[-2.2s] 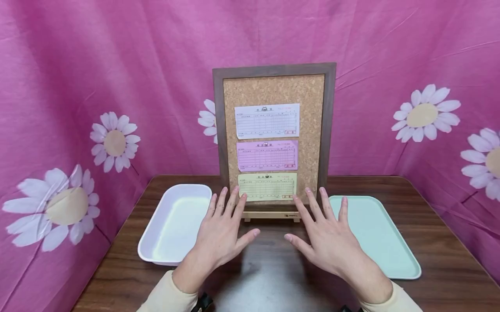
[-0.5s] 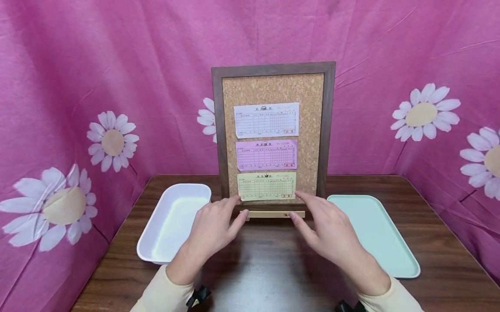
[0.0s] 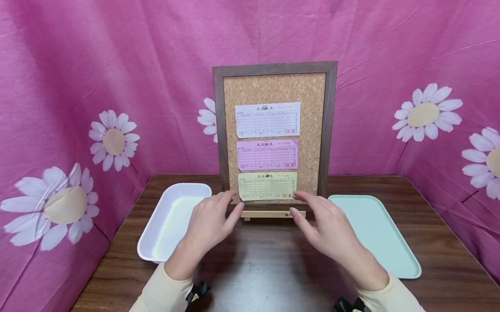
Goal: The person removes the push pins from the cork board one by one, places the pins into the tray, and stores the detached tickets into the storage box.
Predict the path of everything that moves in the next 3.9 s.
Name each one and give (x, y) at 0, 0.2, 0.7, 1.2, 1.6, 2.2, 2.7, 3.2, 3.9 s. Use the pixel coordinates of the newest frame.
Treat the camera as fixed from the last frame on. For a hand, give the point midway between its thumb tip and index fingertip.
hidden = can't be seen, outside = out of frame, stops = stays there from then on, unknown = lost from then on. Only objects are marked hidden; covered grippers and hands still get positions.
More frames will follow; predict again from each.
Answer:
left hand: (243, 202) (242, 198) (238, 196) (235, 193) (233, 188) (232, 181) (231, 175) (229, 171) (228, 163)
right hand: (300, 204) (297, 202) (295, 193) (296, 187) (295, 184) (293, 181) (291, 177) (290, 170) (288, 164)

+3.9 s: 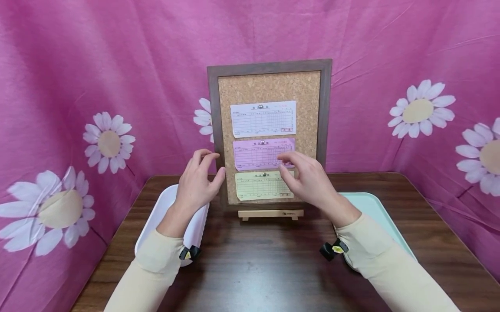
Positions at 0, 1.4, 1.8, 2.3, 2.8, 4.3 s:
left hand: (224, 163) (226, 149) (225, 145) (226, 141) (229, 137) (236, 139)
right hand: (285, 163) (283, 149) (280, 146) (277, 141) (276, 136) (274, 127)

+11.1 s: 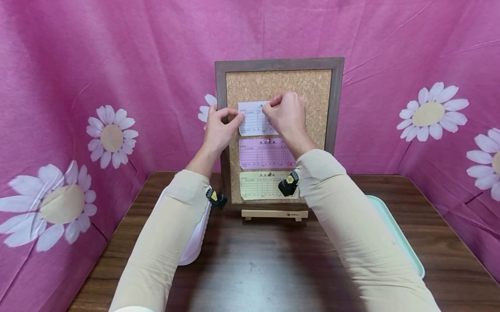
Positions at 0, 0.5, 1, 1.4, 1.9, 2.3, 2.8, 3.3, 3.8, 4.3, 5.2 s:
white paper ticket: (270, 119) (269, 119) (269, 118) (269, 119) (268, 118) (267, 119) (264, 118) (257, 117) (252, 118) (248, 117) (241, 118)
small push pin: (265, 106) (266, 106) (267, 106) (270, 108) (275, 109) (279, 110) (280, 110) (283, 110) (285, 111) (287, 113) (294, 114)
left hand: (247, 114) (247, 114) (246, 115) (246, 115) (245, 115) (243, 115) (239, 114) (232, 114) (227, 114) (222, 113) (215, 112)
right hand: (274, 105) (275, 105) (276, 104) (280, 105) (285, 108) (287, 108) (288, 109) (291, 109) (293, 110) (297, 111) (303, 113)

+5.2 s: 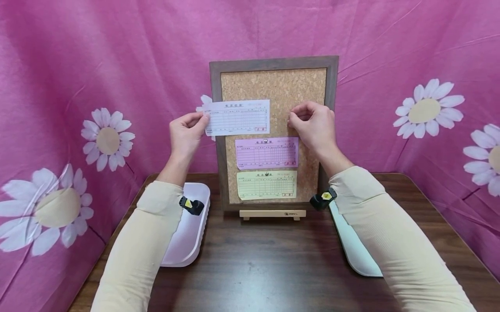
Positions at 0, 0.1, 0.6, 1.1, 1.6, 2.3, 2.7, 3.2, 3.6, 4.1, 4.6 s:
white paper ticket: (237, 118) (236, 118) (232, 117) (229, 117) (226, 117) (221, 120) (218, 121) (212, 123) (207, 125) (203, 130) (199, 134)
small push pin: (289, 114) (289, 114) (294, 116) (298, 118) (301, 119) (309, 124) (317, 127) (325, 130) (329, 132) (334, 136) (340, 141)
left hand: (210, 113) (209, 113) (205, 113) (202, 113) (199, 114) (194, 116) (190, 118) (184, 120) (179, 122) (175, 126) (172, 129)
right hand: (299, 112) (299, 113) (303, 114) (308, 116) (309, 117) (319, 120) (327, 123) (336, 126) (340, 128) (344, 132) (350, 138)

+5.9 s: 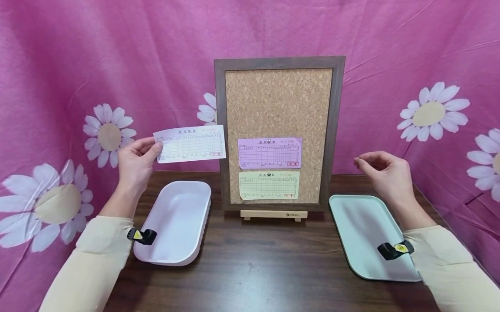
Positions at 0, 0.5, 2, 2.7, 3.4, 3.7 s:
white paper ticket: (190, 144) (187, 148) (177, 170) (174, 182) (176, 193) (178, 196)
small push pin: (355, 160) (357, 166) (358, 186) (359, 196) (360, 203) (361, 205)
left hand: (164, 140) (160, 145) (150, 164) (148, 175) (153, 184) (155, 187)
right hand: (366, 160) (369, 166) (369, 187) (370, 196) (371, 204) (371, 205)

